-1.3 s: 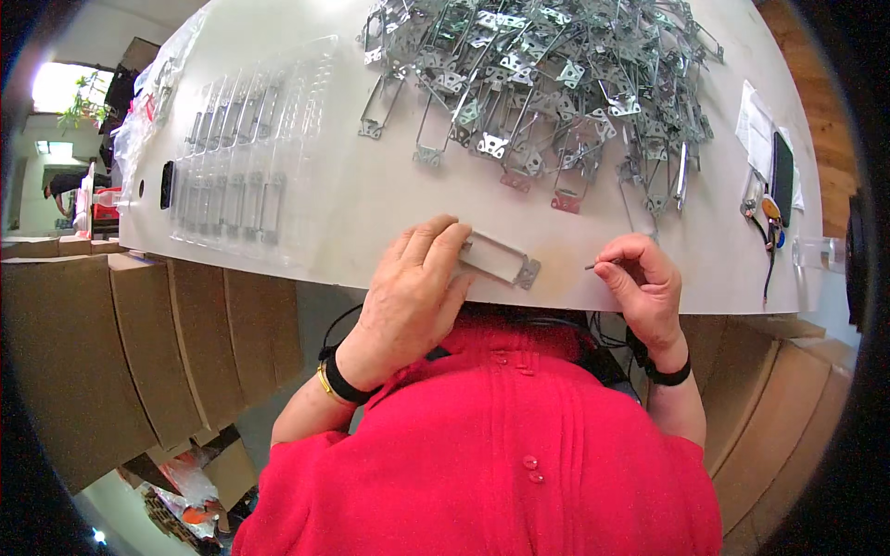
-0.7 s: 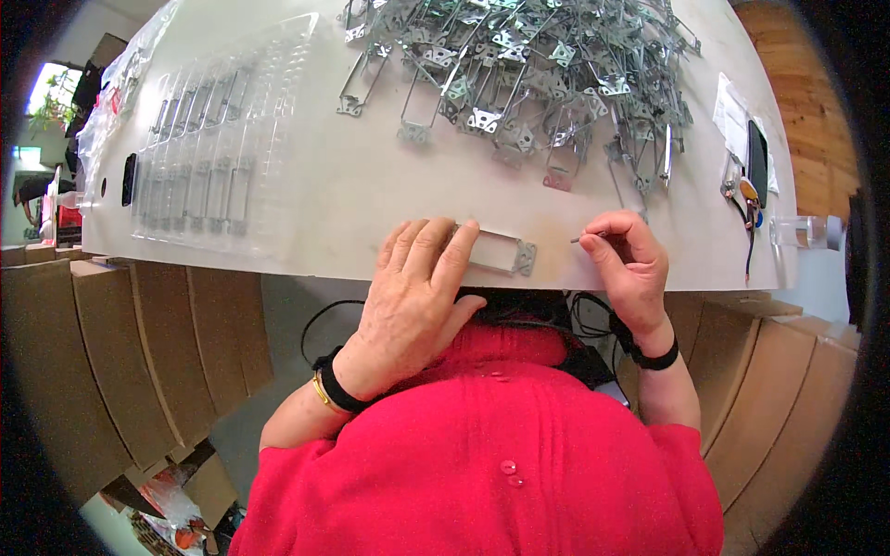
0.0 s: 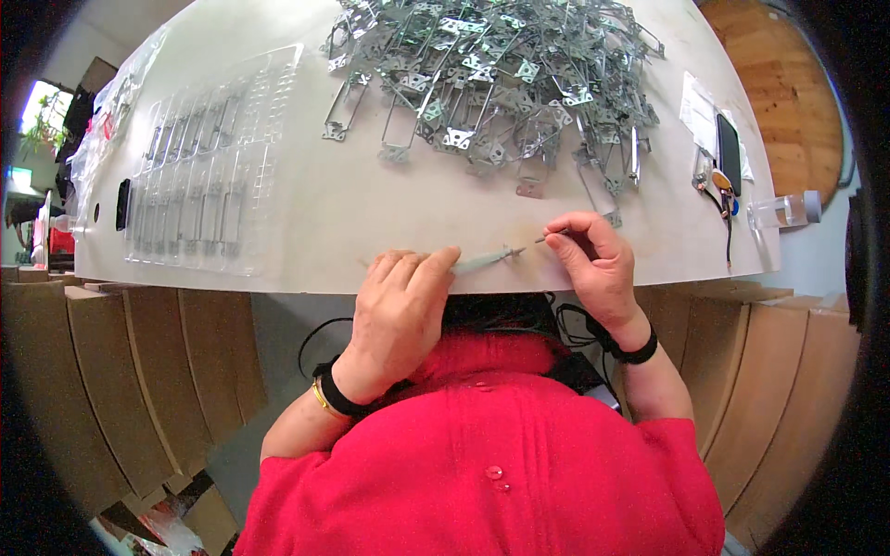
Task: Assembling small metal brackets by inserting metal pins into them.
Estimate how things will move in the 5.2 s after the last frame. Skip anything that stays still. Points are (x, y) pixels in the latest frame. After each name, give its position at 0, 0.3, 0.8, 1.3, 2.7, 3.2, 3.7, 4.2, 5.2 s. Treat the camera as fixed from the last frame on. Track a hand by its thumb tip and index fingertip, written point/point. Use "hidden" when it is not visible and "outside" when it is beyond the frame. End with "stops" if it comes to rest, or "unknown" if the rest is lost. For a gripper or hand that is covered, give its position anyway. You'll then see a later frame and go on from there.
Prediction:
rectangular metal bracket: (471, 263) (466, 242) (467, 230) stops
small metal pin: (544, 238) (545, 235) (526, 214) (520, 214) stops
left hand: (445, 277)/(454, 252) (439, 246)/(444, 225) (439, 235)/(439, 215) (443, 235)/(443, 214) (444, 235)/(438, 219) stops
right hand: (550, 240)/(554, 229) (549, 236)/(554, 225) (532, 217)/(537, 203) (529, 215)/(530, 201) stops

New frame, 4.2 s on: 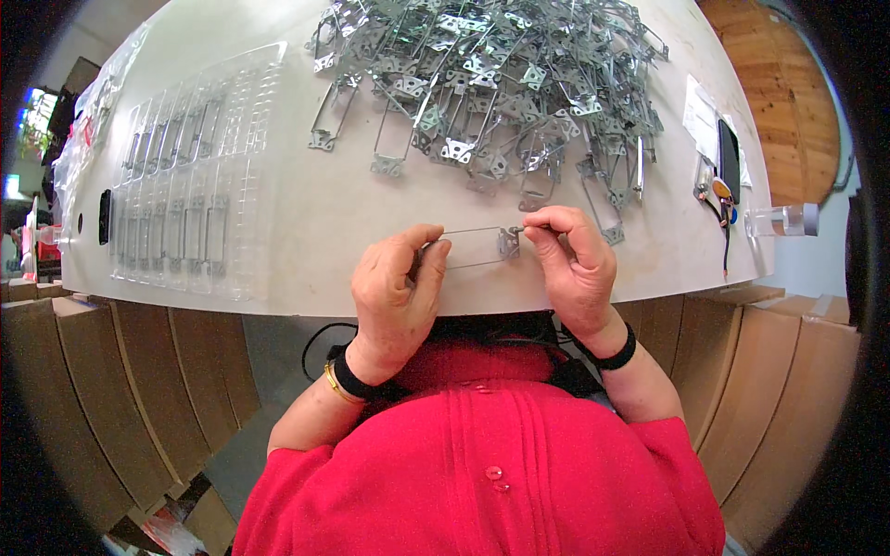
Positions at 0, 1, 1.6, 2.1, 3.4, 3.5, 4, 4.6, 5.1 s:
small metal pin: (520, 229) (519, 230) (527, 237) (517, 247) stops
right hand: (528, 232)/(533, 219) (526, 235)/(529, 221) (535, 236)/(539, 224) (526, 246)/(530, 235) (524, 251)/(529, 238) stops

